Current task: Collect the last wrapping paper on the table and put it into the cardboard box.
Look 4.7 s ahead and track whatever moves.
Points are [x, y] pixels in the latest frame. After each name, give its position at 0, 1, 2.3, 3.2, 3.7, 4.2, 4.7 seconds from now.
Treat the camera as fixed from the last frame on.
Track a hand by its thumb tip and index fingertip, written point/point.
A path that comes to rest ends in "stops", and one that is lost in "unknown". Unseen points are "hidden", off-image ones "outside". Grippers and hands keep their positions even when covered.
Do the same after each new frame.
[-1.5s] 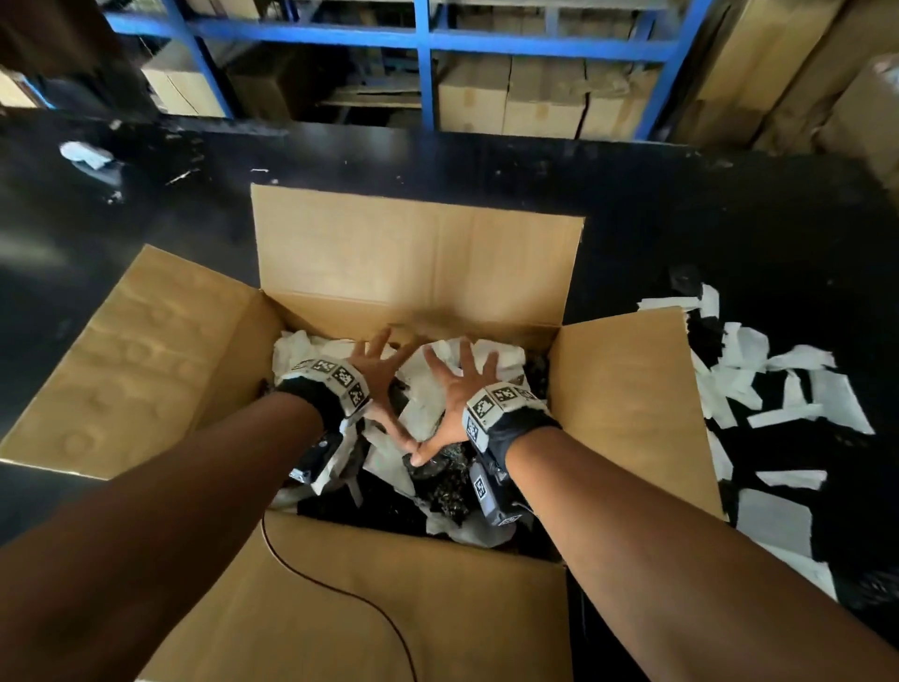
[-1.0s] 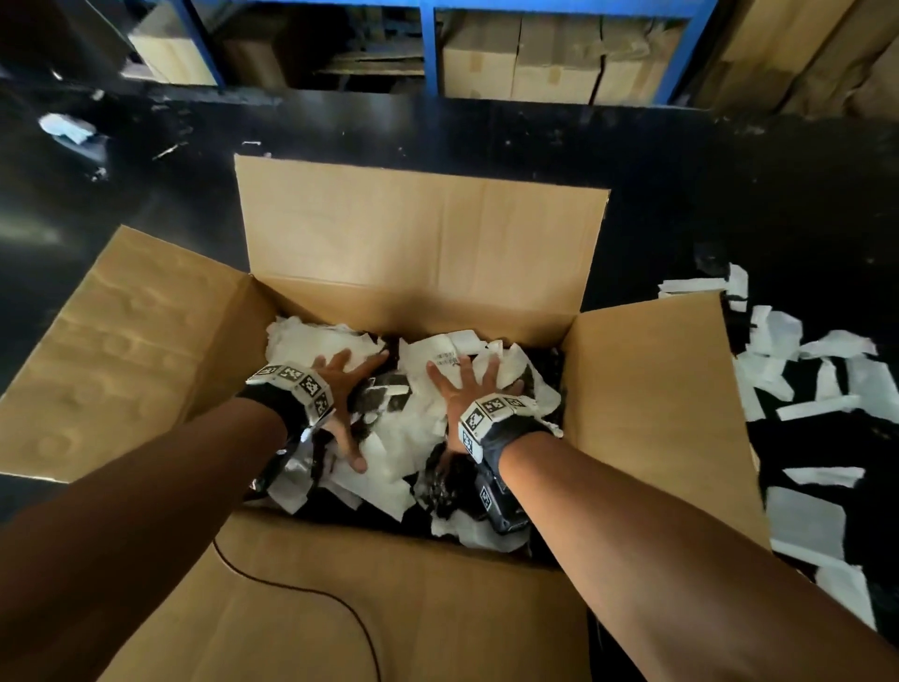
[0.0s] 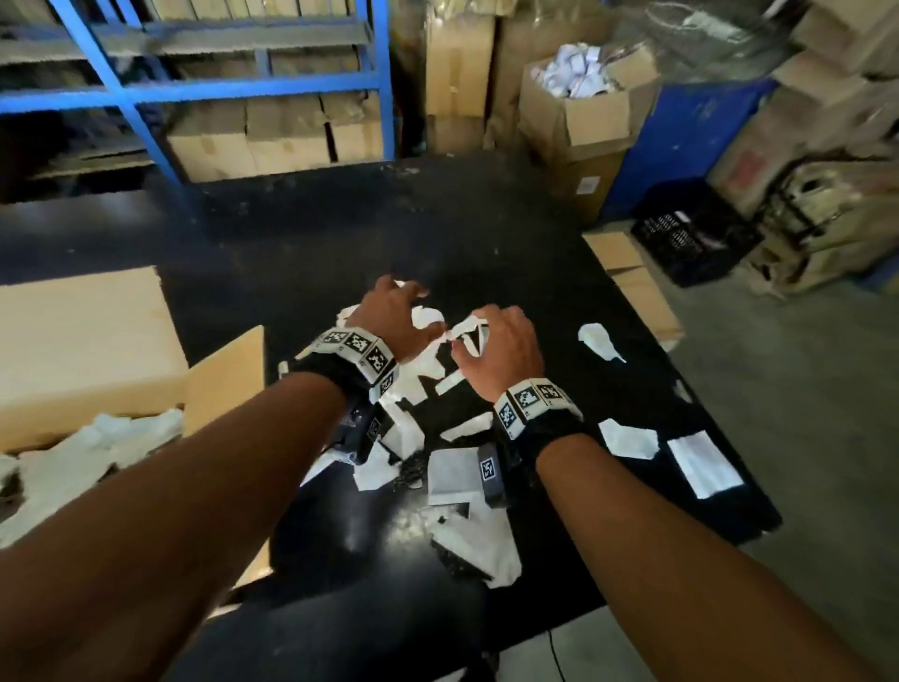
large bunch of wrapping paper scraps: [421, 394] [432, 380] [419, 394] [407, 386] [407, 415] [421, 412] [431, 445]
left hand: [446, 327]/[426, 293] [522, 403]/[503, 363] [372, 378]/[334, 357] [403, 375]/[349, 358] [390, 383]/[349, 363] [419, 384]/[385, 365] [462, 516]/[410, 442]
right hand: [455, 344]/[476, 319] [532, 397]/[547, 367] [463, 360]/[480, 324] [394, 315]/[400, 274] [380, 372]/[359, 331] [417, 366]/[401, 355] [493, 548]/[464, 438]

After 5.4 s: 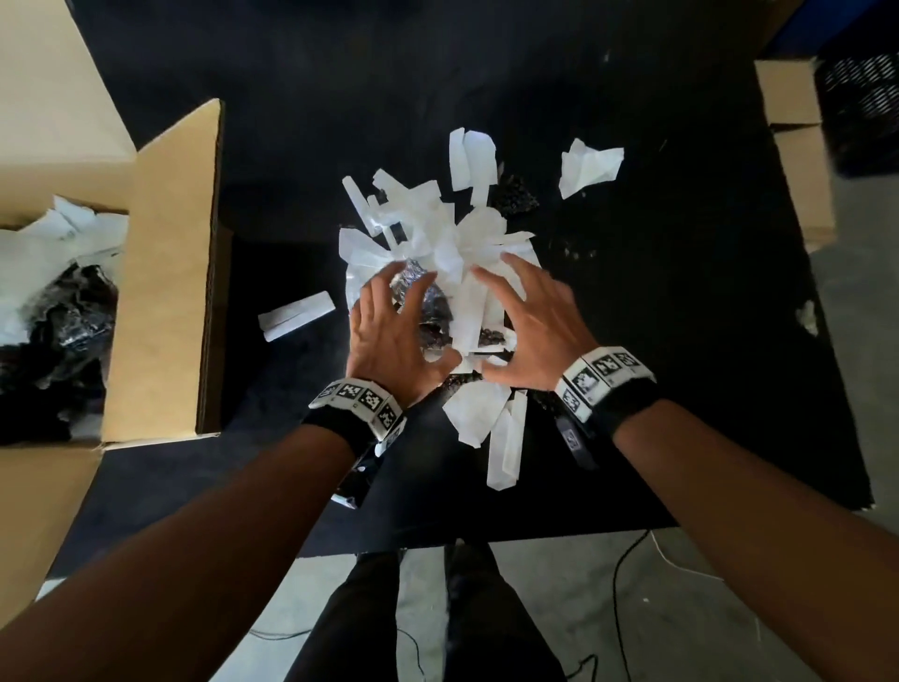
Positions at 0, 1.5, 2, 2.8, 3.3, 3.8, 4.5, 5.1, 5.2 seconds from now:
large bunch of wrapping paper scraps: [447, 288] [446, 262] [441, 265] outside outside outside [20, 318] outside outside
left hand: [458, 349]/[429, 276] [451, 317]/[443, 253] [429, 305]/[436, 250] [327, 147]/outside outside outside outside outside outside
right hand: [477, 372]/[480, 268] [461, 316]/[444, 245] [471, 273]/[446, 247] [387, 42]/outside outside outside [94, 332]/[79, 264] outside outside

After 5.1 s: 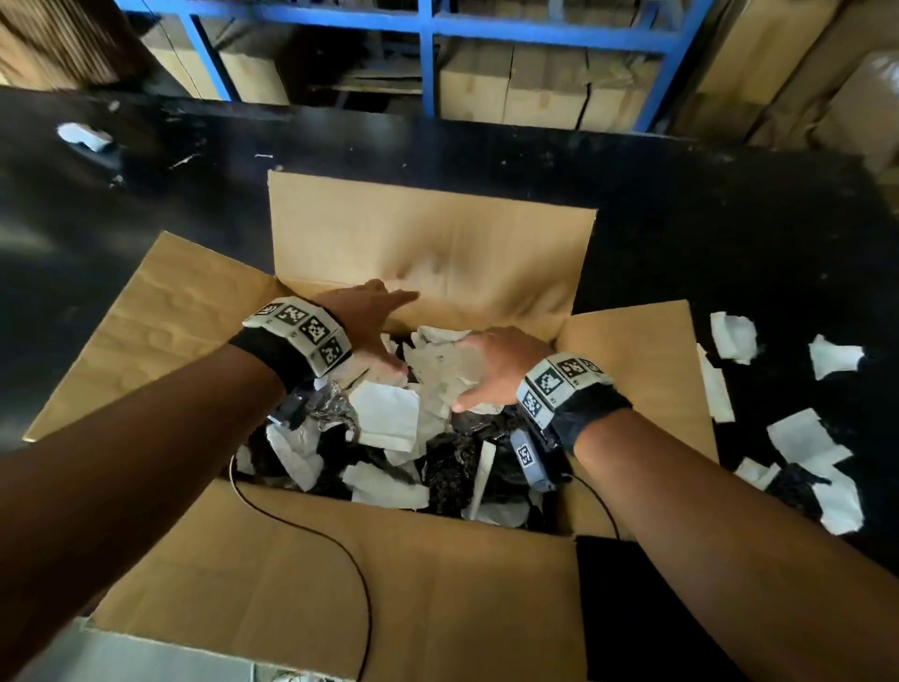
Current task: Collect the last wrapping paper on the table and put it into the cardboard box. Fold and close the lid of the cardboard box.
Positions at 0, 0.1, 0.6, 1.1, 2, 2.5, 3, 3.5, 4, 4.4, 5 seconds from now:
small bunch of wrapping paper scraps: [787, 422] [787, 422] [787, 422] [787, 422] [817, 423] [803, 428] [830, 406] [796, 388] [812, 402] [801, 396] [774, 385]
left hand: [410, 377]/[418, 292] [443, 344]/[451, 280] [848, 357]/[826, 306] [727, 428]/[663, 389] [766, 434]/[722, 377] [750, 506]/[701, 437] [787, 474]/[751, 371] [753, 450]/[735, 360] [767, 461]/[746, 369] [764, 450]/[735, 367] [717, 412]/[733, 386]
right hand: [453, 409]/[461, 342] [473, 382]/[480, 335] [794, 358]/[799, 348] [827, 416]/[844, 379] [792, 446]/[782, 374] [863, 587]/[810, 475] [816, 485]/[804, 375] [773, 451]/[749, 361] [834, 473]/[781, 369] [795, 462]/[766, 363] [757, 392]/[733, 380]

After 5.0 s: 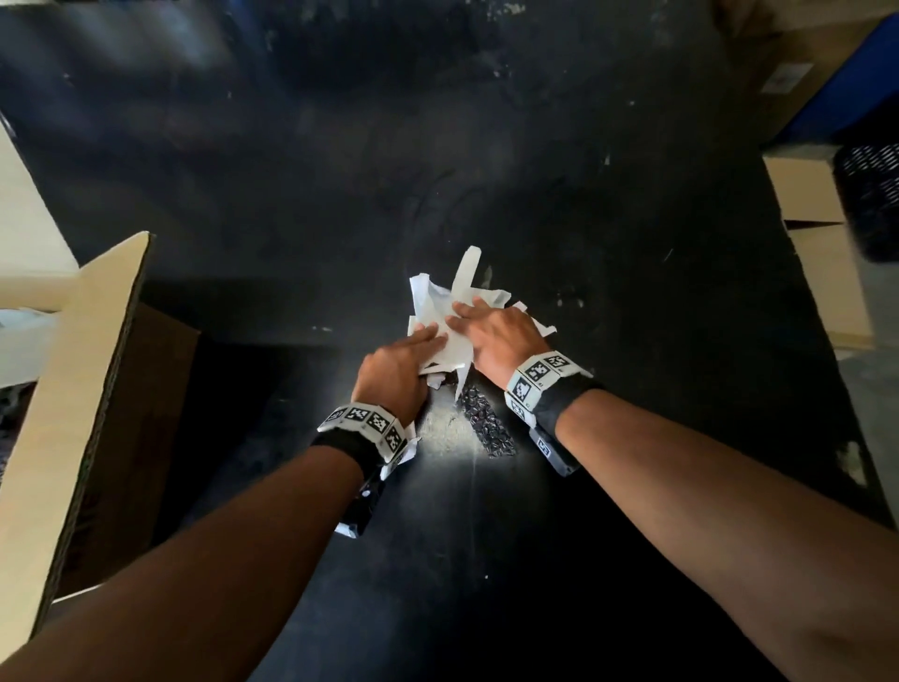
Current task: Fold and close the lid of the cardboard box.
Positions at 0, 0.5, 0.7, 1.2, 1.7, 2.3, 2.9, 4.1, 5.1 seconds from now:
small bunch of wrapping paper scraps: [452, 330] [444, 370] [446, 402] [443, 400] [476, 310] [520, 313] [500, 324] [465, 394] [286, 172]
left hand: [422, 370]/[446, 332] [390, 385]/[415, 355] [391, 444]/[411, 401] [376, 437]/[407, 401] [397, 334]/[413, 300] [466, 303]/[480, 284] [403, 338]/[418, 308] [395, 413]/[403, 396] [170, 229]/[178, 164]
right hand: [473, 337]/[453, 322] [512, 383]/[470, 363] [509, 431]/[472, 398] [515, 412]/[468, 395] [536, 334]/[520, 309] [567, 360]/[548, 330] [562, 357]/[533, 325] [523, 432]/[493, 397] [410, 267]/[380, 184]

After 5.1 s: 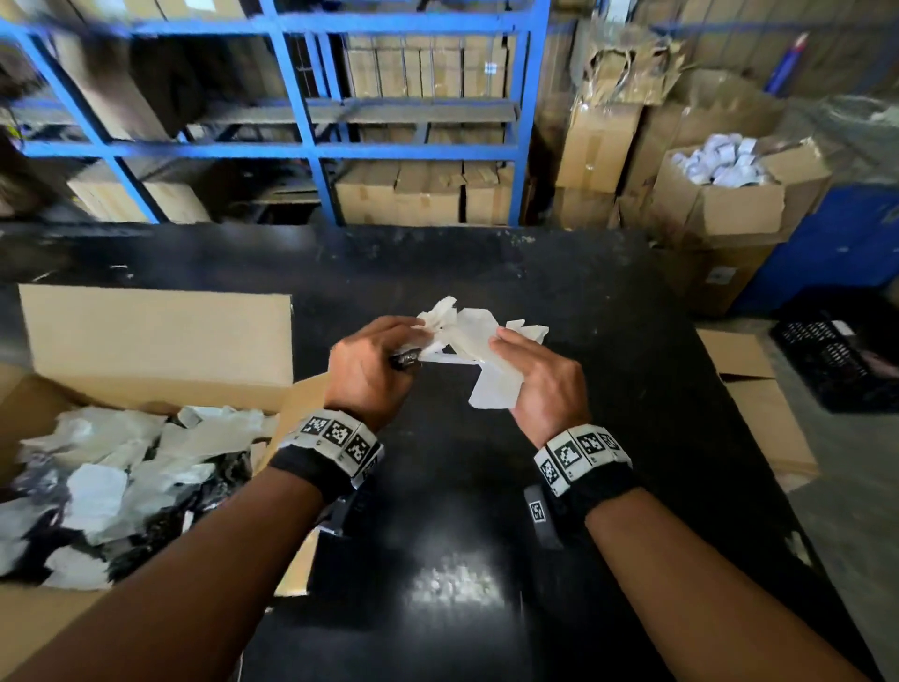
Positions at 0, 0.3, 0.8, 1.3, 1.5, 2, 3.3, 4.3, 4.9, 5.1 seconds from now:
brown cardboard box: [148, 471] [148, 471] [148, 471] [148, 471] [148, 471] [148, 471] [103, 492] [1, 517] [59, 490] [40, 491]
small bunch of wrapping paper scraps: [466, 345] [259, 316] [130, 442] [124, 468] [149, 474] [132, 467] [64, 463] hidden hidden hidden
left hand: [415, 364]/[428, 340] [207, 349]/[213, 316] [92, 455]/[105, 431] [57, 546]/[141, 429] [83, 541]/[144, 436] [51, 539]/[136, 426] outside/[34, 402] outside outside outside
right hand: [503, 386]/[495, 349] [326, 355]/[290, 316] [162, 469]/[174, 431] [124, 549]/[161, 431] [161, 552]/[188, 447] [143, 545]/[177, 426] [141, 493]/[200, 421] [83, 534]/[99, 482] [135, 650]/[169, 556] [99, 594]/[184, 555]

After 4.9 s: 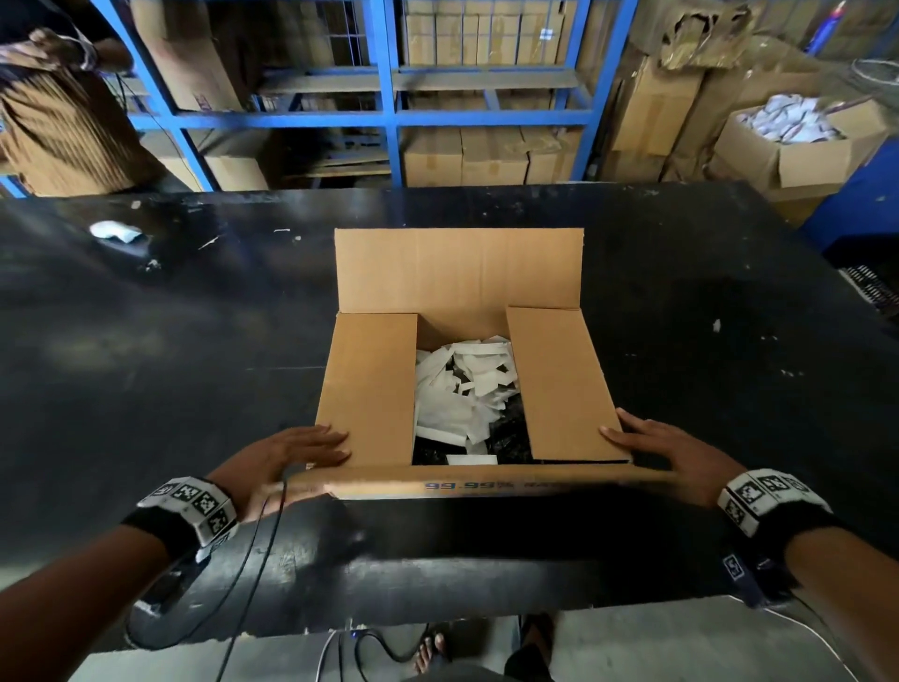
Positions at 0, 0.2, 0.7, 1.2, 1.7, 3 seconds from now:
left hand: [328, 491]/[353, 452] [345, 435]/[339, 407] [239, 380]/[282, 400] [336, 429]/[316, 376] [401, 434]/[389, 384] [390, 414]/[346, 356]
right hand: [622, 491]/[599, 430] [603, 447]/[608, 429] [598, 438]/[611, 428] [580, 431]/[617, 378] [549, 346]/[564, 293] [556, 399]/[579, 356]

